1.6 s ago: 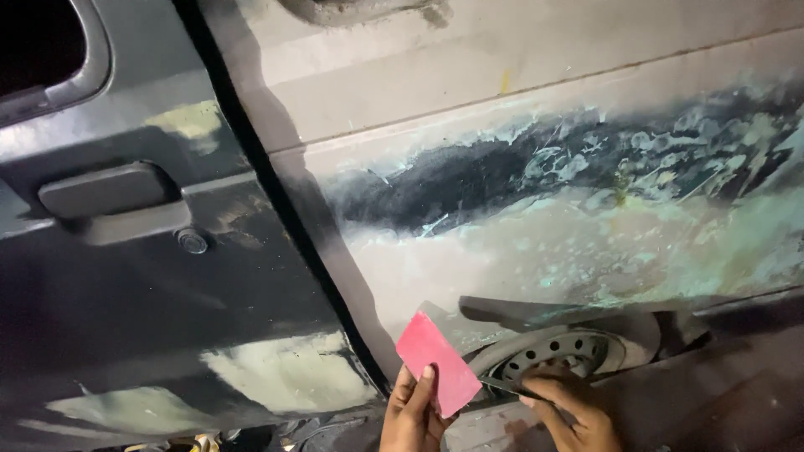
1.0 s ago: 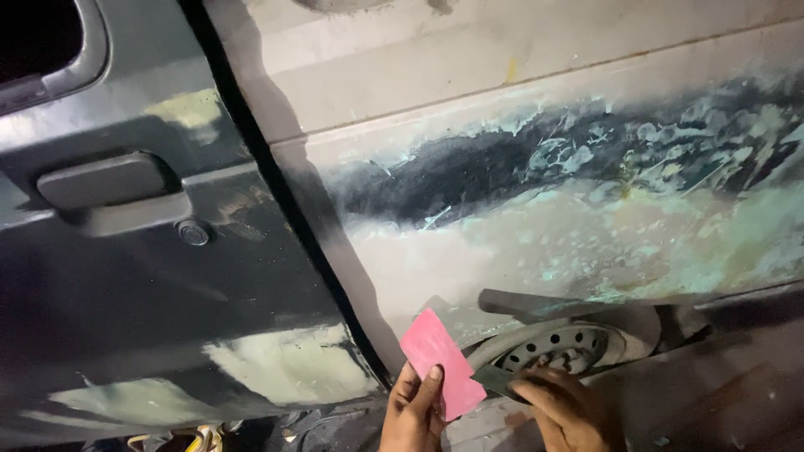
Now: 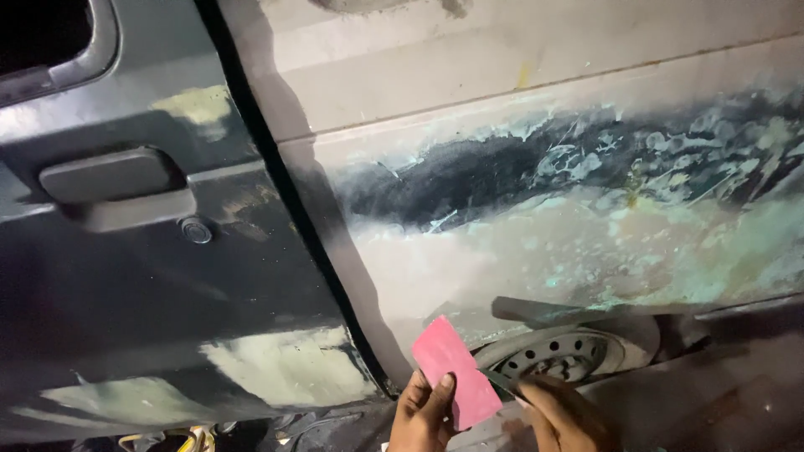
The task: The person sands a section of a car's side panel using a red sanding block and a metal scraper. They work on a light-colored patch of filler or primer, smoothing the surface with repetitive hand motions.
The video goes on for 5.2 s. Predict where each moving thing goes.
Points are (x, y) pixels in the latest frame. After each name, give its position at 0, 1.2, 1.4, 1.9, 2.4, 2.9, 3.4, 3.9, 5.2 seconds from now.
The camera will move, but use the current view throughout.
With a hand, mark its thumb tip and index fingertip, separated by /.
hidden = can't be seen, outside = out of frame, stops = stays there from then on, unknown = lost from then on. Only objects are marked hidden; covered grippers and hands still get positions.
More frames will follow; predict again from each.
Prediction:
red plastic spreader: (456, 373) (462, 401) (451, 395) (437, 394) (428, 386) (462, 404) (419, 386) (460, 404) (458, 396)
filler-stained metal scraper: (513, 388) (525, 383) (509, 395) (491, 413) (506, 398) (521, 387) (515, 392) (508, 397) (512, 406)
left hand: (450, 374)/(449, 380) (452, 373)/(440, 373) (441, 372)/(445, 389) (425, 374)/(430, 382) (416, 366)/(419, 362) (449, 371)/(440, 378) (406, 365)/(411, 379) (450, 375)/(455, 384) (447, 379)/(449, 379)
right hand: (537, 400)/(519, 387) (530, 393)/(530, 375) (519, 402)/(514, 387) (507, 421)/(492, 411) (532, 413)/(518, 390) (528, 400)/(527, 383) (498, 446)/(483, 432) (525, 407)/(514, 392) (518, 419)/(525, 407)

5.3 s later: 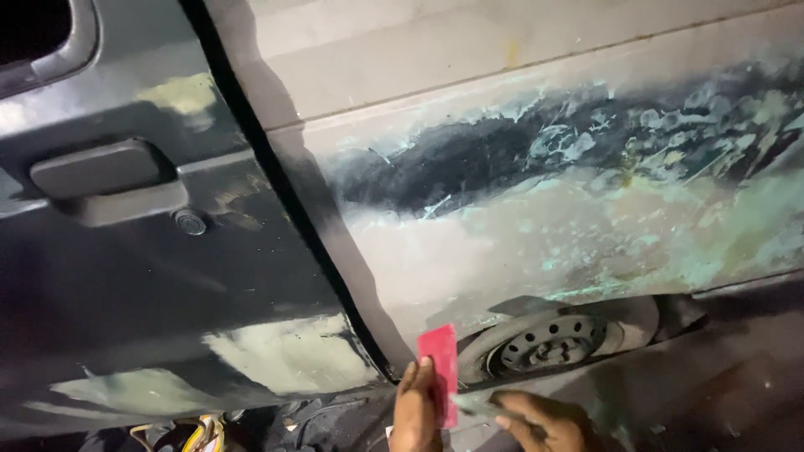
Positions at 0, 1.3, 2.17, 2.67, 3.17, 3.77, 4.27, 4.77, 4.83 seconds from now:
red plastic spreader: (440, 375) (423, 366) (430, 366) (430, 338) (472, 366) (477, 383) (473, 379) (477, 387) (476, 387)
filler-stained metal scraper: (490, 408) hidden hidden (534, 387) (545, 360) (546, 359) (561, 355) stops
left hand: (427, 359)/(426, 369) (408, 350)/(413, 368) (416, 351)/(420, 370) (448, 364)/(423, 337) (456, 381)/(463, 364) (481, 381)/(476, 373) (477, 374)/(469, 374) (481, 384)/(478, 367) (481, 386)/(478, 368)

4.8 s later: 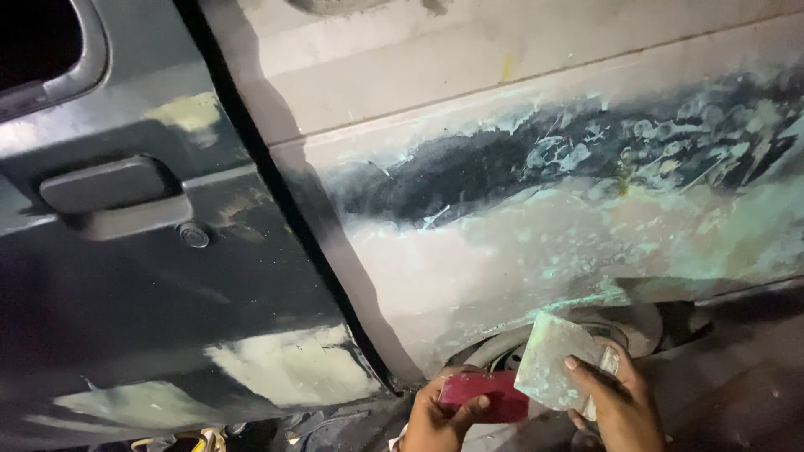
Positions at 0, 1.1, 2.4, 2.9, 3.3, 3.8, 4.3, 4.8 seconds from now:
red plastic spreader: (484, 395) (503, 416) (490, 397) (497, 404) (505, 411) (514, 428) stops
filler-stained metal scraper: (564, 364) (541, 372) (557, 361) (551, 362) (545, 365) (531, 375) (536, 373) (533, 382)
left hand: (489, 395)/(486, 376) (503, 413)/(498, 398) (491, 390)/(484, 376) (505, 400)/(498, 385) (505, 410)/(500, 387) (513, 419)/(507, 392) (517, 424)/(512, 398) (513, 418)/(501, 393)
right hand: (571, 361)/(580, 346) (547, 368)/(554, 352) (563, 357)/(569, 343) (554, 358)/(565, 342) (548, 363)/(557, 349) (534, 372)/(538, 360) (537, 371)/(542, 355) (534, 377)/(541, 362)

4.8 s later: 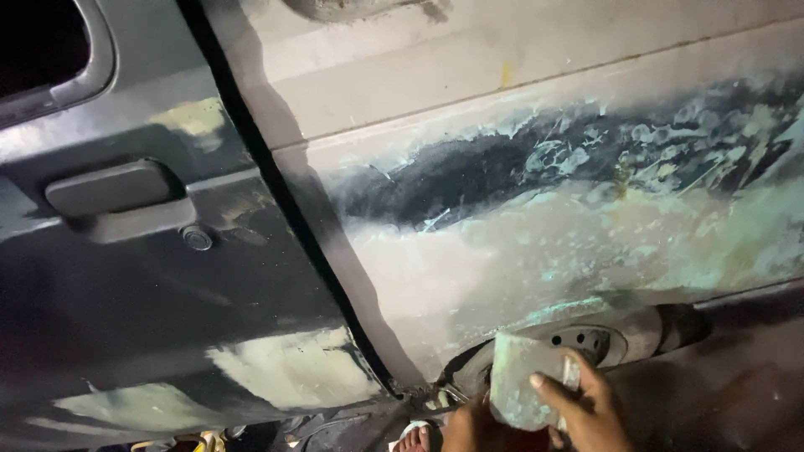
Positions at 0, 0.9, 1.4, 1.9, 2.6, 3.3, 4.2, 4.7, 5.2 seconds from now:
red plastic spreader: (513, 434) (507, 430) (486, 394) (470, 370) (466, 394) hidden (457, 398) (431, 362) (450, 353)
filler-stained metal scraper: (533, 382) (526, 376) (564, 361) (565, 356) (517, 384) (480, 398) (527, 360) (555, 341) (540, 366)
left hand: (513, 418)/(500, 394) (500, 419)/(502, 397) (489, 398)/(468, 374) (459, 375)/(449, 367) (494, 393)/(427, 330) (474, 392)/(410, 342) (444, 392)/(419, 342) (414, 365)/(419, 361) (434, 367)/(434, 365)
right hand: (533, 377)/(540, 362) (532, 374)/(547, 348) (571, 359)/(574, 343) (573, 356)/(577, 346) (526, 429)/(528, 380) (493, 409)/(489, 383) (547, 375)/(541, 368) (583, 351)/(564, 349) (565, 361)/(543, 369)

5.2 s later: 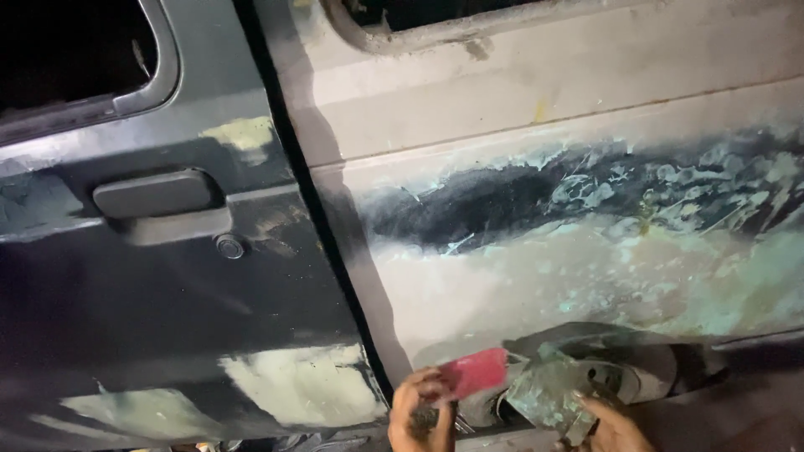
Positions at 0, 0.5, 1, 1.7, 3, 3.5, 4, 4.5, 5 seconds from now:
red plastic spreader: (467, 375) (470, 384) (442, 375) (474, 393) (470, 392) (455, 383) (459, 385) (484, 416) (471, 401)
filler-stained metal scraper: (554, 397) (550, 397) (546, 393) (561, 377) (555, 384) (538, 407) (551, 385) stops
left hand: (450, 389)/(450, 387) (454, 391)/(452, 399) (442, 384)/(424, 369) (464, 390)/(451, 377) (463, 387)/(444, 377) (446, 381)/(435, 385) (459, 392)/(446, 394) (489, 419)/(474, 417) (464, 398)/(456, 392)
right hand: (580, 393)/(556, 400) (578, 425)/(570, 393) (578, 392)/(568, 378) (601, 390)/(580, 387) (567, 399)/(574, 372) (550, 412)/(551, 388) (567, 390)/(586, 381) (574, 385)/(585, 377) (574, 391)/(584, 374)

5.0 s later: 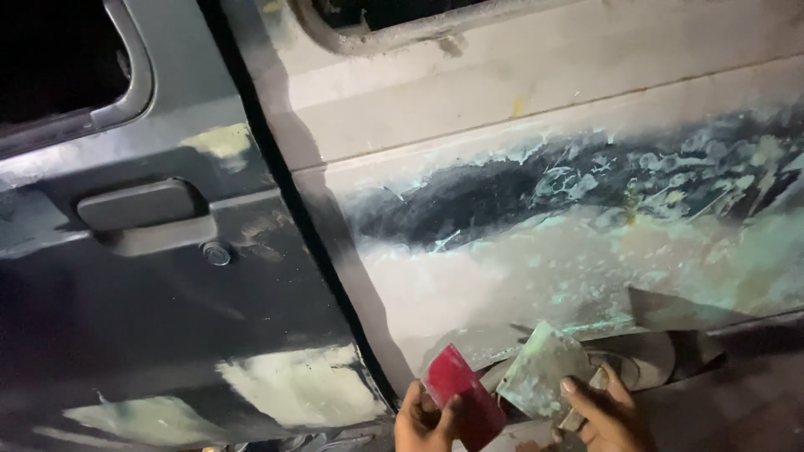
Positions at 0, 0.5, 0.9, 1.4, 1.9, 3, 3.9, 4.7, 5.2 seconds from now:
red plastic spreader: (465, 397) (475, 397) (442, 378) (463, 390) (457, 390) (484, 390) (475, 385) (478, 383) (473, 379)
filler-stained metal scraper: (549, 374) (543, 377) (541, 401) (589, 363) (549, 372) (616, 278) (426, 255) (732, 244) (725, 209)
left hand: (458, 394)/(450, 388) (464, 383)/(454, 376) (434, 379)/(417, 364) (459, 387)/(454, 387) (443, 382)/(437, 405) (473, 402)/(469, 381) (466, 398)/(463, 379) (470, 394)/(462, 371) (463, 387)/(453, 366)
right hand: (567, 382)/(577, 366) (553, 393)/(564, 373) (549, 409)/(545, 383) (591, 374)/(602, 374) (593, 410)/(572, 406) (628, 288)/(644, 274) (464, 283)/(409, 258) (713, 271)/(723, 251) (712, 225)/(736, 186)

